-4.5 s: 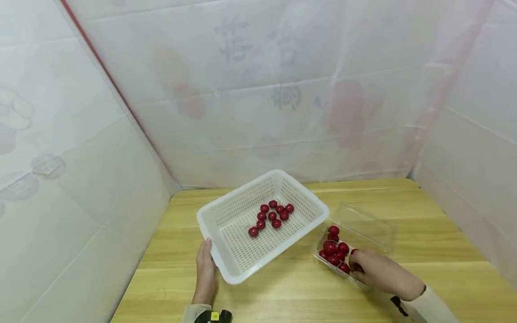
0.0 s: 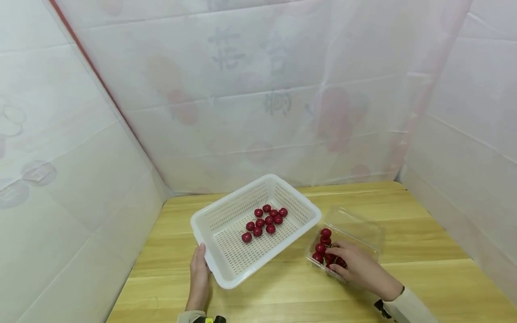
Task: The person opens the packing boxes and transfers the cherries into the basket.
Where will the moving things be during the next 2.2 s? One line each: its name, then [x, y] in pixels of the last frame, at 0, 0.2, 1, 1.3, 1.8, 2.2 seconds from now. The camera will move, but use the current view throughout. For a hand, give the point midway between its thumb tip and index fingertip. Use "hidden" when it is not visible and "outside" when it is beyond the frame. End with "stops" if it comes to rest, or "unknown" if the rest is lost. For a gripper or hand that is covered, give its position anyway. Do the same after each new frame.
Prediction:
red cherry: hidden hidden [345, 255] [350, 235] [320, 206] [277, 198]
right hand: [333, 263] [331, 265] [339, 256] [342, 234] [317, 211] [274, 205]

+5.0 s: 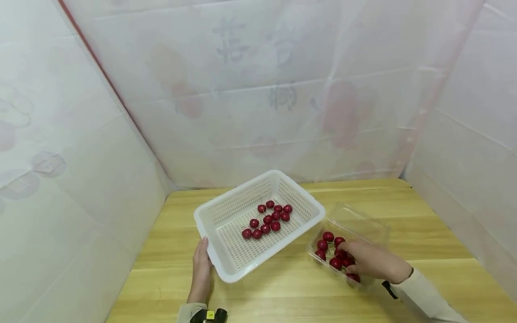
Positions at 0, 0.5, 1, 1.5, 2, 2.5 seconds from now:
red cherry: [341, 254] [341, 254] [345, 248] [346, 215] [316, 198] [278, 193]
right hand: [348, 267] [346, 267] [343, 255] [346, 217] [314, 202] [276, 200]

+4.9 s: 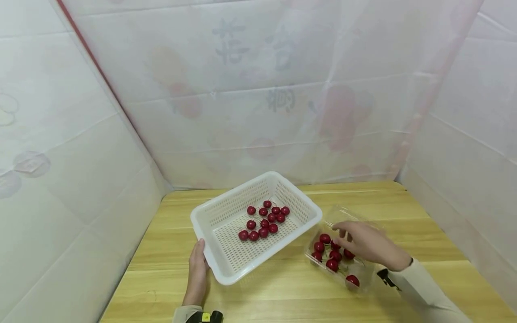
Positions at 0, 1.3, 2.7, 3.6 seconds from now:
red cherry: [332, 265] [335, 262] [332, 201] [264, 194]
right hand: [337, 239] [331, 268] [328, 202] [268, 199]

